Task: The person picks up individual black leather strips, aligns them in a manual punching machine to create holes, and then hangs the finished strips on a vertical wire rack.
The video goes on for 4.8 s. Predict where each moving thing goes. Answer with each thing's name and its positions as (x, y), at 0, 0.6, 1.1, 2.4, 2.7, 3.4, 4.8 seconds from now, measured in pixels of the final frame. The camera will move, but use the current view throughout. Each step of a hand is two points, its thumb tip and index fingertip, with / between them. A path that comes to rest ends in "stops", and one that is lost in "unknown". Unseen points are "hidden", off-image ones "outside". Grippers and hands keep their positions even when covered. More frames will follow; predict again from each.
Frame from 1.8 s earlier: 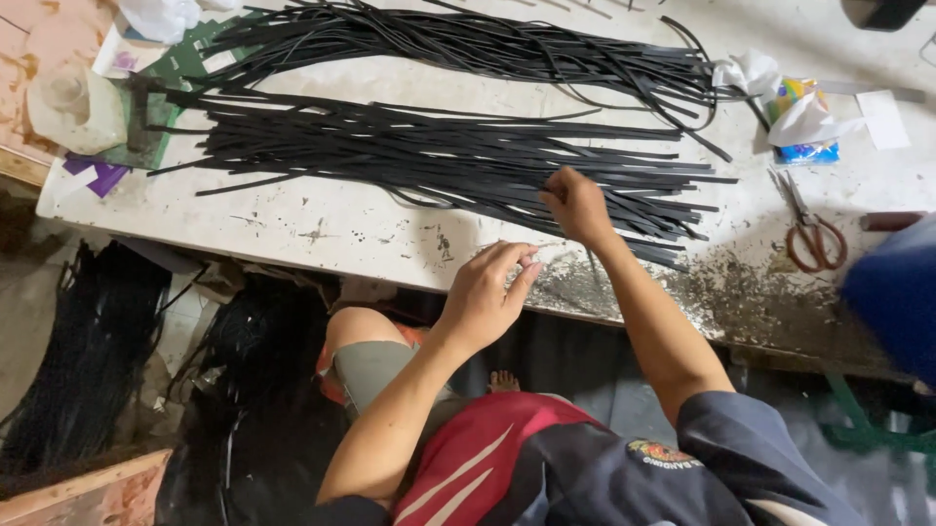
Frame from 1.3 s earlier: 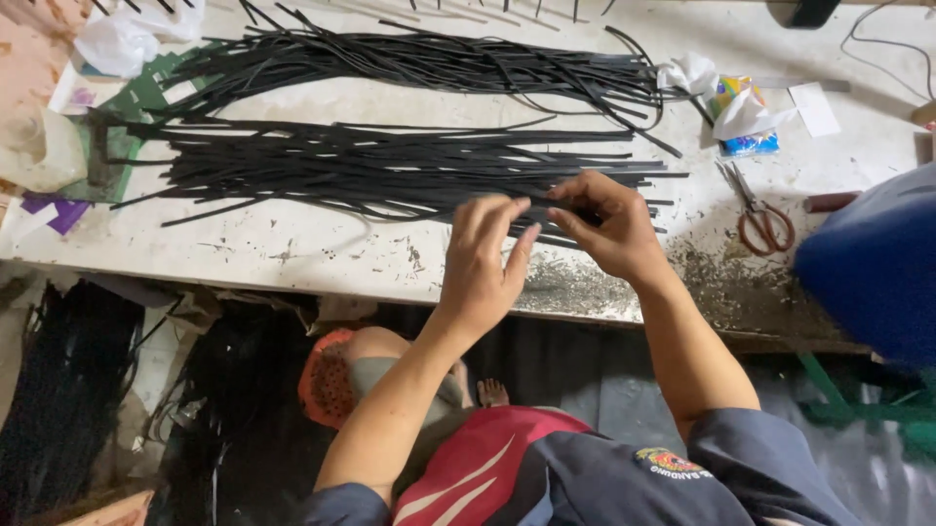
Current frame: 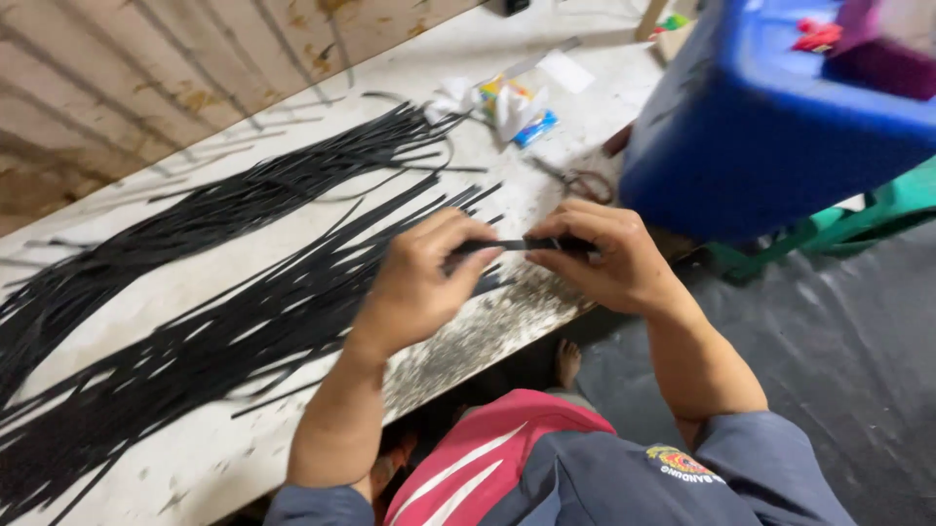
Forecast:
black leather strip: (512, 244) (747, 114) (842, 42) (905, 3) (898, 7) (891, 10) (901, 34)
left hand: (493, 248)/(499, 237) (739, 102)/(746, 102) (820, 40)/(833, 36) outside outside outside (867, 41)/(872, 43)
right hand: (529, 253)/(528, 239) (747, 130)/(749, 111) (859, 46)/(858, 41) outside outside outside/(931, 24) outside/(925, 36)

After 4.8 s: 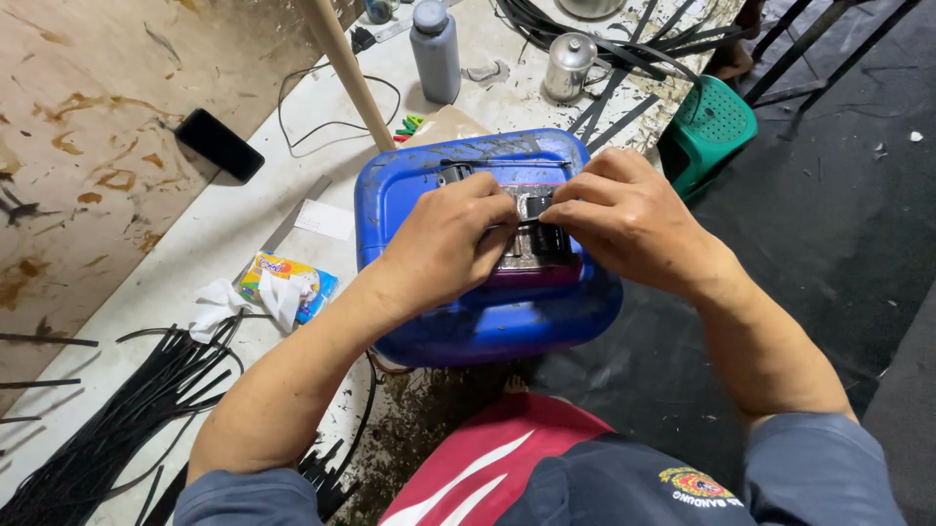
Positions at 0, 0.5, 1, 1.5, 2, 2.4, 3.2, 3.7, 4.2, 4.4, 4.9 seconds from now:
black leather strip: (528, 222) (537, 222) (544, 223) (547, 223) (546, 222) (535, 222) (552, 222) stops
right hand: (554, 211)/(548, 222) (565, 215)/(562, 227) (584, 218)/(578, 227) (590, 214)/(587, 225) (586, 216)/(579, 227) (558, 215)/(556, 229) (594, 212)/(590, 220) (595, 211)/(589, 223) (586, 215)/(582, 227) (595, 216)/(596, 224) (596, 215)/(593, 224)

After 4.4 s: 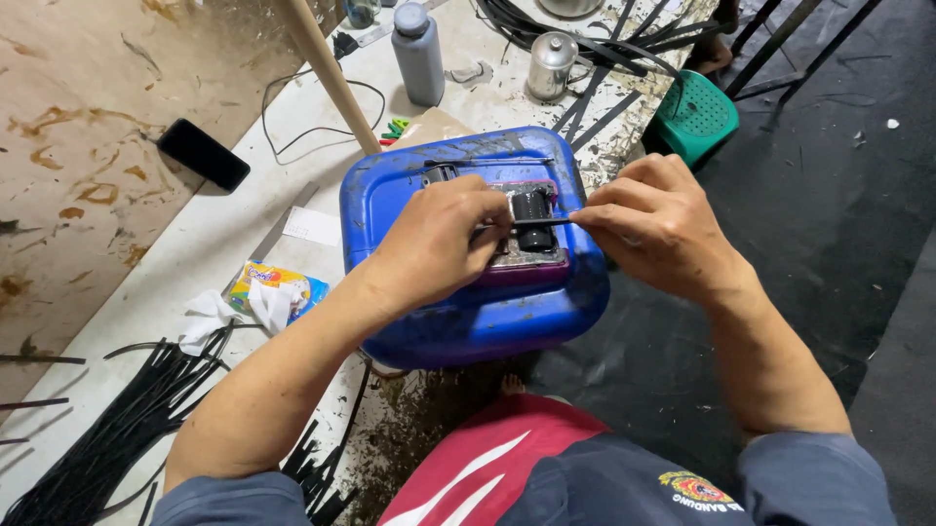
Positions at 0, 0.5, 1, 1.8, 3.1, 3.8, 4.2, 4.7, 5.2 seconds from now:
black leather strip: (541, 222) (539, 222) (538, 223) (526, 223) (528, 223) (542, 224) (524, 225) stops
right hand: (581, 214)/(581, 221) (581, 213)/(579, 222) (583, 213)/(580, 223) (548, 219)/(553, 223) (552, 218)/(557, 227) (588, 218)/(589, 224) (546, 216)/(550, 229) stops

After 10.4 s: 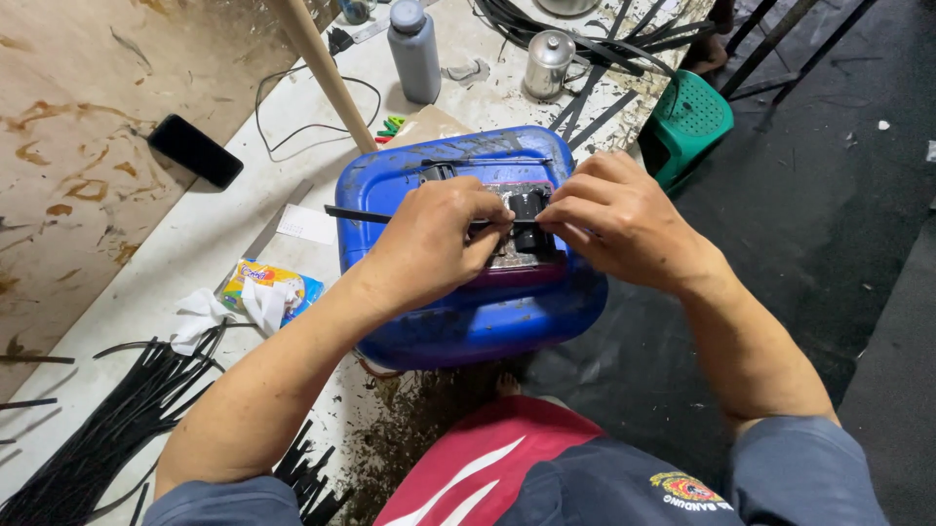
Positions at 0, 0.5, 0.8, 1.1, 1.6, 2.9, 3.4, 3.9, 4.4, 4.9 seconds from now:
black leather strip: (524, 221) (526, 221) (527, 223) (535, 223) (534, 223) (596, 222) (618, 222) (642, 223) (619, 268) (595, 309)
left hand: (498, 231)/(504, 231) (496, 233)/(502, 233) (494, 232)/(500, 233) (493, 231)/(500, 232) (492, 229)/(497, 230) (541, 218)/(554, 202) (568, 222)/(578, 201) (591, 225)/(603, 197) (589, 268)/(582, 274) (557, 289)/(564, 309)
right hand: (540, 216)/(546, 223) (548, 219)/(553, 222) (545, 222)/(553, 221) (564, 221)/(573, 220) (568, 218)/(570, 224) (652, 214)/(636, 217) (671, 219)/(662, 220) (697, 228)/(683, 226) (669, 279)/(652, 275) (640, 335)/(628, 327)

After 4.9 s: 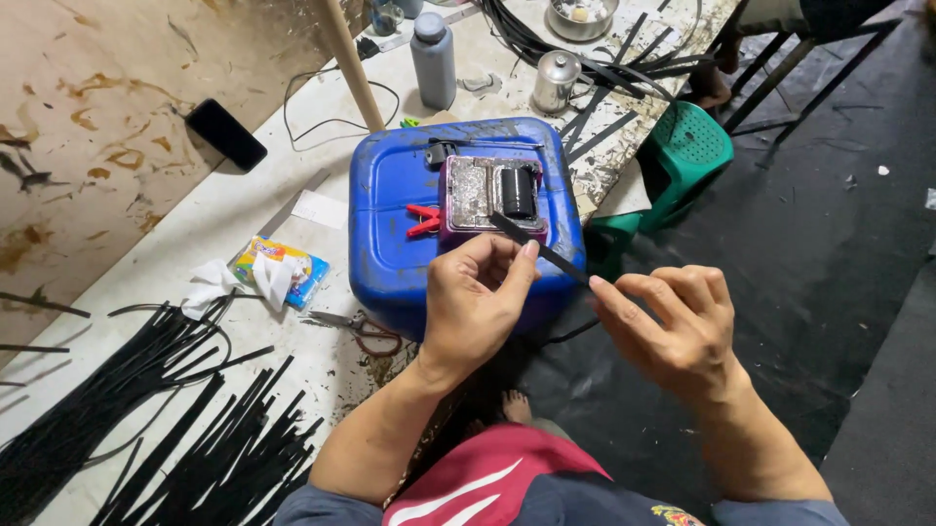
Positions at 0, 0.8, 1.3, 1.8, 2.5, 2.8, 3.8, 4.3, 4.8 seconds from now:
black leather strip: (563, 264) (583, 271) (607, 279) (606, 284) (601, 286) (598, 288) (591, 299) (579, 300) (578, 302)
thin metal rod with black tip: (486, 143) (483, 145) (526, 160) (549, 170) (554, 172) (554, 173) (556, 195) (562, 178) (563, 181)
left hand: (531, 244)/(535, 263) (583, 277)/(571, 296) (602, 285)/(601, 297) (599, 292)/(599, 304) (598, 294)/(594, 307) (594, 297)/(593, 309) (587, 306)/(589, 312) (574, 308)/(574, 315) (573, 311)/(573, 317)
right hand: (602, 293)/(591, 283) (514, 151)/(504, 147) (576, 174)/(566, 169) (602, 182)/(593, 180) (606, 186)/(597, 187) (612, 184)/(601, 184) (595, 212)/(579, 205) (617, 203)/(601, 196) (618, 206)/(604, 200)

